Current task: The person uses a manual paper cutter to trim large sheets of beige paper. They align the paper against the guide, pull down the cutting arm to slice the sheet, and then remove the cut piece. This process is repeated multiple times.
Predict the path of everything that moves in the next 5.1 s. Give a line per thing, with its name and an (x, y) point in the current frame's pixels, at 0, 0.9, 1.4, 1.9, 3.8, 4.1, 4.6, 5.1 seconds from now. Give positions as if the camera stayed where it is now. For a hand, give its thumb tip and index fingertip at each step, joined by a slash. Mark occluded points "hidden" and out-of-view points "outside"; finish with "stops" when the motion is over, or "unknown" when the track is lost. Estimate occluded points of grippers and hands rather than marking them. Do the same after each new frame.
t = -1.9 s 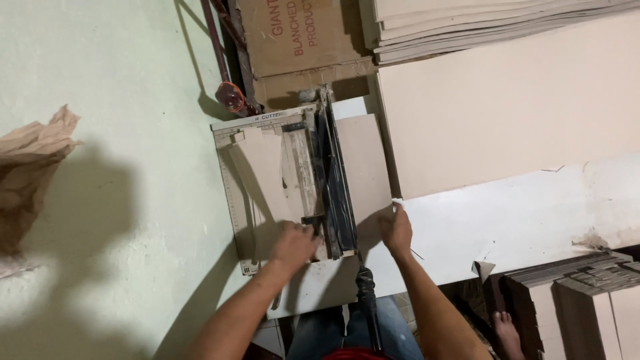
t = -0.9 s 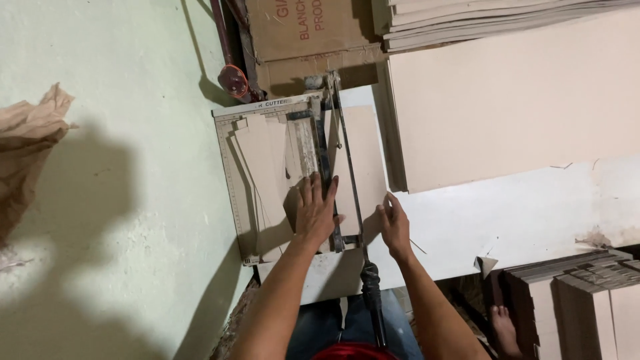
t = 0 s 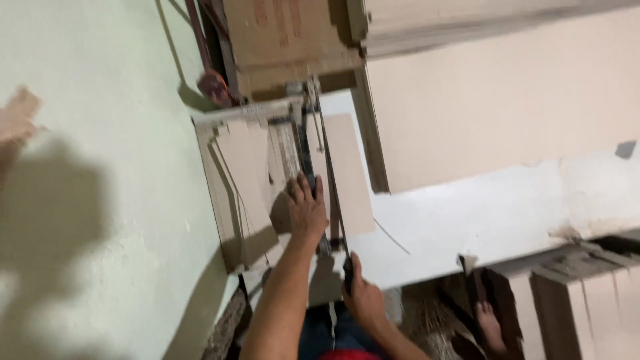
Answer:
paper cutter blade arm with black handle: (340, 220) (346, 236) stops
short beige paper sheet: (340, 176) (346, 179) (351, 174) (328, 177) (339, 177) (336, 176) (330, 188) (324, 180)
beige paper strip: hidden (276, 192) (255, 187) (255, 193) (255, 193) (255, 193) hidden hidden
beige paper strip: hidden hidden hidden hidden (321, 174) (309, 189) (255, 185) (253, 190)
left hand: (329, 224)/(318, 178) (314, 254)/(311, 254) (287, 242)/(291, 236) (332, 220)/(321, 181) (327, 207)/(330, 207) (317, 250)/(319, 252) (270, 238)/(268, 242) (302, 216)/(305, 205)
right hand: (344, 285)/(355, 254) (352, 213)/(371, 196) (364, 199)/(372, 191) (348, 198)/(346, 198) (354, 212)/(362, 198) (349, 204)/(358, 196) (344, 217)/(344, 201) (345, 203)/(337, 191)

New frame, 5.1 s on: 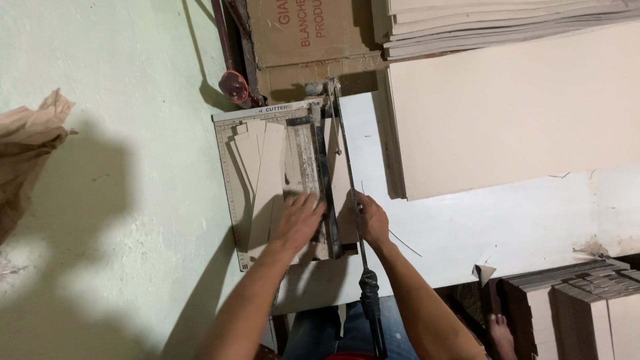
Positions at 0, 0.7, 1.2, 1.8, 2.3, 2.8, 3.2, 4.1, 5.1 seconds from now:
short beige paper sheet: (340, 182) (341, 181) (343, 187) (344, 184) (333, 190) (277, 199) (273, 191) (266, 188) (260, 184)
thin curved paper trimming: (398, 239) (398, 239) (398, 239) (398, 239) (398, 239) (401, 235) (387, 225) stops
left hand: (317, 218)/(321, 207) (339, 223)/(335, 176) (342, 225)/(335, 177) (343, 229)/(349, 186) (344, 254)/(340, 255) (282, 246)/(280, 248) (267, 168)/(233, 156) (284, 183)/(241, 173) (302, 213)/(309, 170)
right hand: (360, 206)/(352, 193) (353, 300)/(380, 257) (355, 288)/(367, 259) (360, 304)/(379, 258) (404, 252)/(414, 239) (405, 245)/(436, 214) stops

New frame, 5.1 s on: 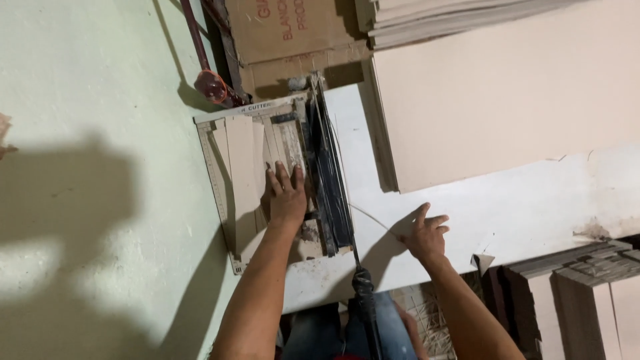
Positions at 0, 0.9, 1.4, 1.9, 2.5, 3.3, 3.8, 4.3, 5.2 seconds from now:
large beige paper sheet: (515, 90) (515, 90) (515, 90) (515, 90) (515, 90) (515, 90) (590, 75) (606, 80) (529, 155)
thin curved paper trimming: (375, 220) (357, 169) (368, 152) (368, 152) (368, 152) (368, 152) (368, 152) (368, 152) hidden
thin curved paper trimming: (339, 155) (339, 155) (337, 158) (354, 168) (366, 161) (366, 161) (366, 161) hidden hidden
left hand: (291, 215)/(296, 170) (292, 210)/(295, 169) (295, 210)/(297, 170) (295, 206)/(297, 169) (292, 210)/(296, 169) (399, 159)/(387, 138) (421, 171)/(398, 171) (416, 176)/(416, 181) (310, 247)/(308, 239)
right hand: (400, 238)/(428, 205) (374, 211)/(376, 208) (352, 203)/(349, 184) (351, 229)/(351, 208) (349, 232)/(347, 214) (424, 207)/(421, 189) (420, 205)/(422, 187) (459, 180)/(462, 176) (417, 247)/(417, 251)

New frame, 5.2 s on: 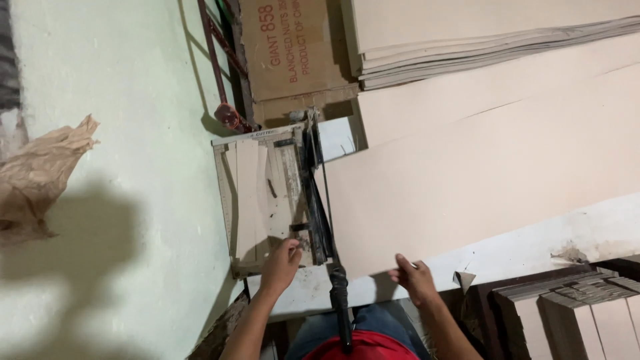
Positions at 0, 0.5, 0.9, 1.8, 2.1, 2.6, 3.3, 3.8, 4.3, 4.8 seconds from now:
large beige paper sheet: (490, 175) (467, 173) (460, 173) (458, 163) (446, 161) (451, 163) (466, 166) (460, 172) (456, 168) (451, 166)
beige paper strip: hidden hidden hidden hidden hidden (315, 189) (252, 190) (243, 194) stops
left hand: (300, 249)/(300, 243) (313, 225)/(303, 203) (314, 220)/(305, 195) (320, 227)/(315, 185) (321, 229)/(312, 184) (318, 227)/(315, 186) (281, 250)/(283, 246) (311, 228)/(310, 201) (322, 231)/(315, 193) (326, 232)/(315, 192)
right hand: (399, 257)/(399, 262) (371, 236)/(370, 248) (369, 235)/(368, 246) (366, 239)/(366, 252) (334, 278)/(349, 253) (338, 290)/(346, 265) (405, 225)/(408, 236) (380, 235)/(376, 245) (387, 234)/(389, 241) (387, 234)/(388, 239)

